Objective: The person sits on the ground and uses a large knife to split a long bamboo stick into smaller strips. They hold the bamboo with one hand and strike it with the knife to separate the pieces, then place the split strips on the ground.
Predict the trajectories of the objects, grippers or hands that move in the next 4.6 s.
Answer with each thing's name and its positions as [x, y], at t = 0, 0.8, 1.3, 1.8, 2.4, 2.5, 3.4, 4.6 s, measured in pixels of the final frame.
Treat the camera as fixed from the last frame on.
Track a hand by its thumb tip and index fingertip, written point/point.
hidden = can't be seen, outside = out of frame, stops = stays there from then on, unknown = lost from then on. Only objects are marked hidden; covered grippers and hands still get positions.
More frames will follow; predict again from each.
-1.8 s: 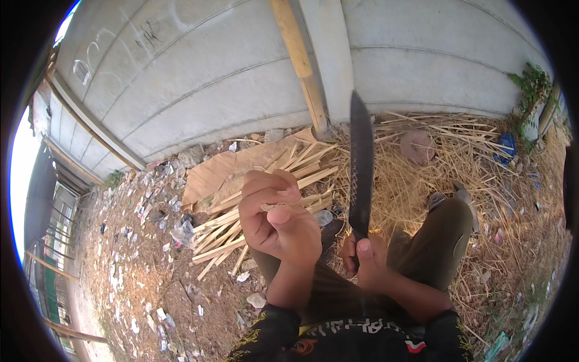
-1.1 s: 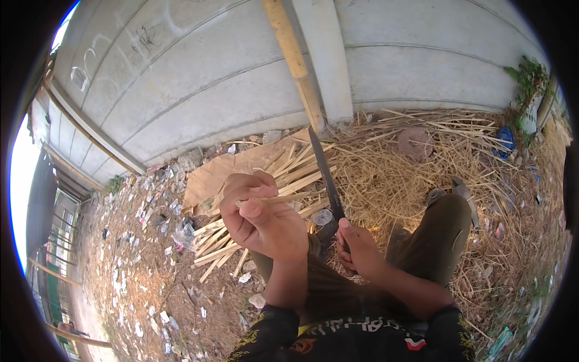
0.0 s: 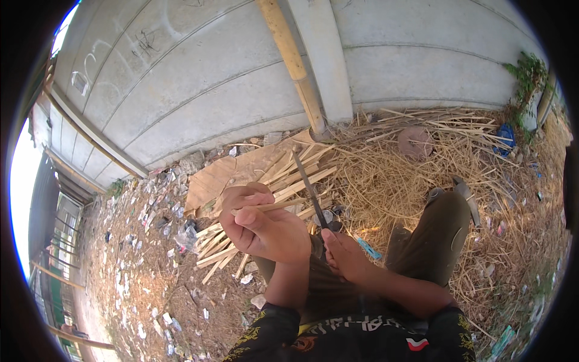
large black knife: [313, 199] [312, 194] [309, 201] [278, 221] [277, 228] [298, 204] [326, 221] [334, 221]
thin bamboo strip: [276, 205] [266, 198] [280, 189] [280, 196] [294, 194] [293, 194] [293, 197] [343, 218]
left hand: [242, 216]/[252, 197] [231, 209]/[259, 183] [182, 217]/[223, 199] [186, 216]/[206, 223] [192, 214]/[217, 222] [190, 212]/[217, 219] [162, 235]/[198, 215] [122, 236]/[134, 248]
right hand: [338, 226]/[336, 246] [330, 227]/[329, 249] [327, 232]/[329, 257] [317, 247]/[321, 267] [315, 253]/[318, 262] [317, 247]/[319, 256] [323, 229]/[324, 246] [329, 227]/[330, 238]

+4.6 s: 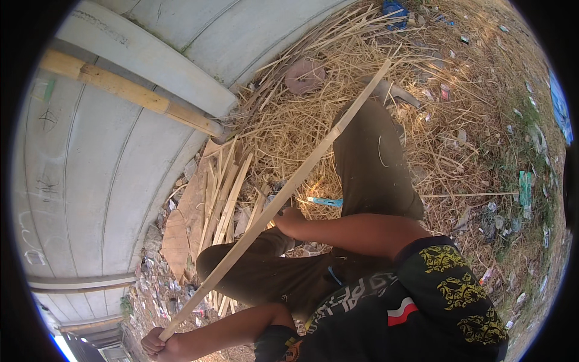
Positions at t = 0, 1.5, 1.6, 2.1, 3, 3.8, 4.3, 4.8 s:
large black knife: [274, 206] [361, 134] [337, 133] [322, 151] [329, 157] [357, 83] [356, 88] [378, 84]
thin bamboo strip: [280, 197] [275, 180] [274, 185] [275, 181] [280, 170] [270, 172] [219, 102] [349, 64]
left hand: [141, 350]/[152, 352] [138, 333]/[147, 331] [142, 336]/[151, 334] [138, 329]/[150, 329] [137, 314]/[147, 315] [132, 320]/[145, 319] [131, 200]/[138, 173] [275, 199]/[274, 202]
right hand: [273, 216]/[284, 221] [391, 181]/[405, 190] [373, 157]/[390, 165] [362, 171]/[379, 173] [362, 169]/[380, 174] [369, 121]/[378, 138] [368, 126]/[377, 143] [382, 128]/[389, 148]

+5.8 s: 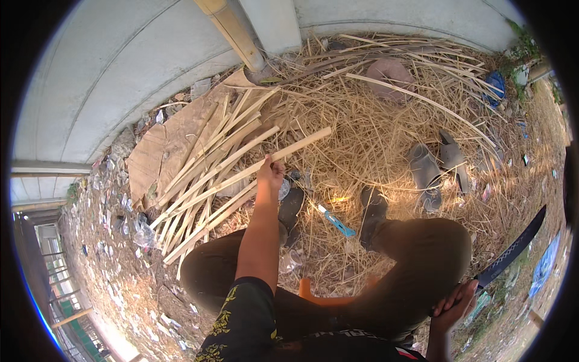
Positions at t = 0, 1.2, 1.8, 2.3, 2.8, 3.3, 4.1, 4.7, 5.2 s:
large black knife: [502, 262] [502, 275] [498, 280] [497, 281] [453, 275] [364, 231] hidden hidden [524, 246]
wide bamboo slat with dark patches: [242, 175] outside outside outside outside outside outside outside [151, 351]
left hand: [267, 154]/[270, 157] [355, 293]/[356, 289] [268, 303]/[295, 301] [196, 359]/[195, 316] unknown
right hand: [480, 284]/[461, 297] [483, 280]/[465, 286] [482, 284]/[464, 290] [481, 284]/[463, 290] [411, 311]/[406, 310] [350, 269]/[346, 270] unknown

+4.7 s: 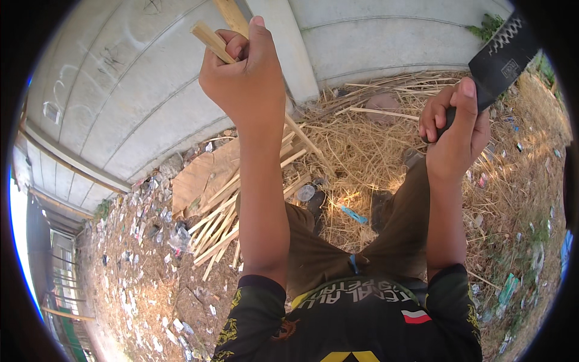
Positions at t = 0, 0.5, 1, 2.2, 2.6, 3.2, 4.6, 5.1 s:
large black knife: [493, 68] [382, 77] [334, 128] [332, 159] [368, 136] [478, 64] hidden [477, 75]
wide bamboo slat with dark patches: [288, 119] [249, 118] [246, 131] [263, 128] [245, 131] [249, 121] [245, 140] [245, 121]
left hand: [263, 17]/[238, 60] [210, 41]/[195, 86] [205, 56]/[196, 109] [217, 53]/[210, 80] [201, 58]/[197, 86] [210, 56]/[198, 82] [144, 97]/[204, 101] [141, 90]/[196, 95]
right hand: [460, 86]/[444, 106] [376, 113]/[376, 131] [340, 160]/[344, 173] [340, 187]/[345, 194] unknown

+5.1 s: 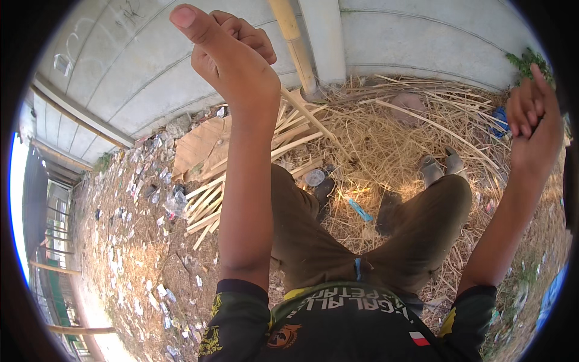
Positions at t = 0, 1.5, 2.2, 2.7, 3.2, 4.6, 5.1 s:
large black knife: [534, 127] [517, 113] [520, 137] [363, 110] [328, 145] [360, 182] [389, 155]
wide bamboo slat with dark patches: [291, 98] [299, 119] [247, 104] [263, 108] [289, 102] [289, 196] [283, 201]
left hand: [160, 30]/[231, 52] [193, 10]/[245, 43] [158, 48]/[191, 78] [222, 36]/[189, 84] [250, 23]/[210, 66] unknown

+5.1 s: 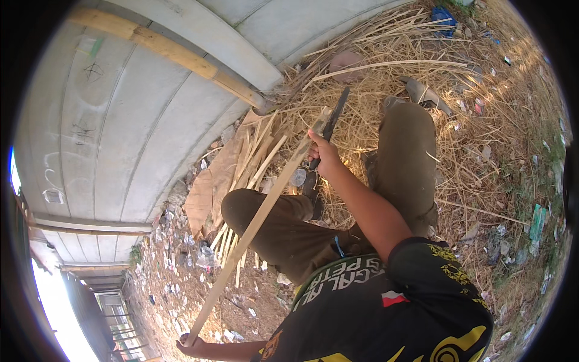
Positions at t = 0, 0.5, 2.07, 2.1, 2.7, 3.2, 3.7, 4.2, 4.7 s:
large black knife: [330, 127] [335, 86] [344, 93] [348, 89] [322, 49] [409, 91] [411, 131] [377, 182] [390, 175]
wide bamboo slat with dark patches: [258, 220] [269, 181] [266, 180] [266, 181] [269, 182] [277, 181] [299, 197] [327, 216] [325, 221]
left hand: [165, 344]/[170, 336] [209, 241]/[185, 252] [267, 202]/[258, 211] [267, 202]/[259, 211] [270, 196]/[262, 204] [278, 192]/[269, 197] [308, 195]/[295, 198] [349, 212]/[328, 215] [346, 213]/[329, 216]
right hand: [311, 131]/[313, 139] [308, 100]/[323, 113] [331, 101]/[337, 110] [335, 100]/[341, 109] [314, 81]/[325, 95] [391, 130]/[401, 146] [414, 151]/[414, 176] [396, 205]/[414, 207] [406, 194]/[421, 201]

